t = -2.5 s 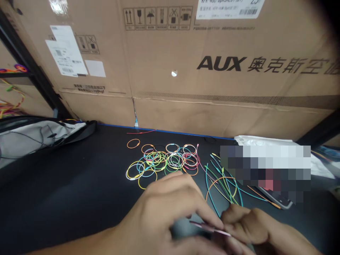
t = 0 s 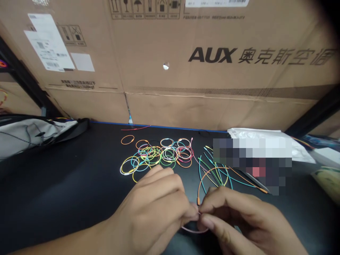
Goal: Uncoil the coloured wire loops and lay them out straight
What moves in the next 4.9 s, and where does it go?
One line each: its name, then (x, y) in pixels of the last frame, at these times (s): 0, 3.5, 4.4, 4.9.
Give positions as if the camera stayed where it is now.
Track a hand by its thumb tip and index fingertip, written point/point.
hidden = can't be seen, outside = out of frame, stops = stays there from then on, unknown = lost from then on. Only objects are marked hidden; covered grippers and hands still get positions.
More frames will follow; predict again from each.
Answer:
pale pink wire loop: (194, 225) (201, 197) (201, 214) (205, 189)
left hand: (187, 204)/(194, 226) (193, 195)/(194, 202) (201, 207)/(195, 217) (221, 247)/(198, 249)

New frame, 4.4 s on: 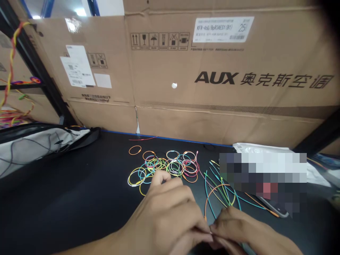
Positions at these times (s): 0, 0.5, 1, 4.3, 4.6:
pale pink wire loop: (211, 234) (213, 208) (216, 182) (219, 174) (219, 174)
green wire loop: hidden (172, 176) hidden (176, 173) (180, 170)
left hand: (211, 226)/(205, 236) outside (192, 193)/(196, 188) (174, 178)/(171, 184) (176, 172)/(179, 180)

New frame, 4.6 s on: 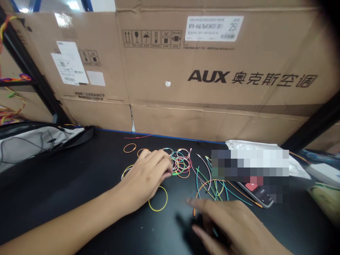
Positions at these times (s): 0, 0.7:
green wire loop: (171, 167) (202, 231)
left hand: (167, 170)/(170, 177) (185, 230)/(186, 235)
right hand: (202, 231)/(188, 206) (211, 220)/(197, 221)

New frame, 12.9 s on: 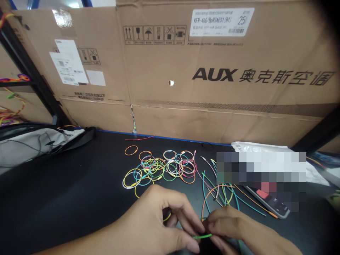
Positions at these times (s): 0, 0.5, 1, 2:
green wire loop: (202, 235) (201, 229) (210, 201) (218, 181)
left hand: outside/(203, 242) (196, 238)/(199, 225) (182, 195)/(188, 190) (176, 178)/(174, 177)

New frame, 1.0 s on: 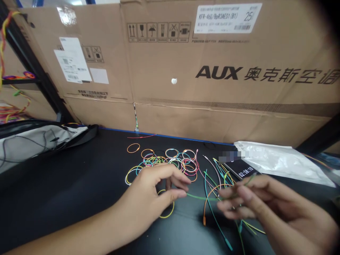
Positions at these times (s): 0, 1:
green wire loop: (212, 198) (222, 179)
left hand: (184, 192)/(191, 188) (179, 175)/(176, 174)
right hand: (235, 192)/(232, 195) (246, 171)/(248, 187)

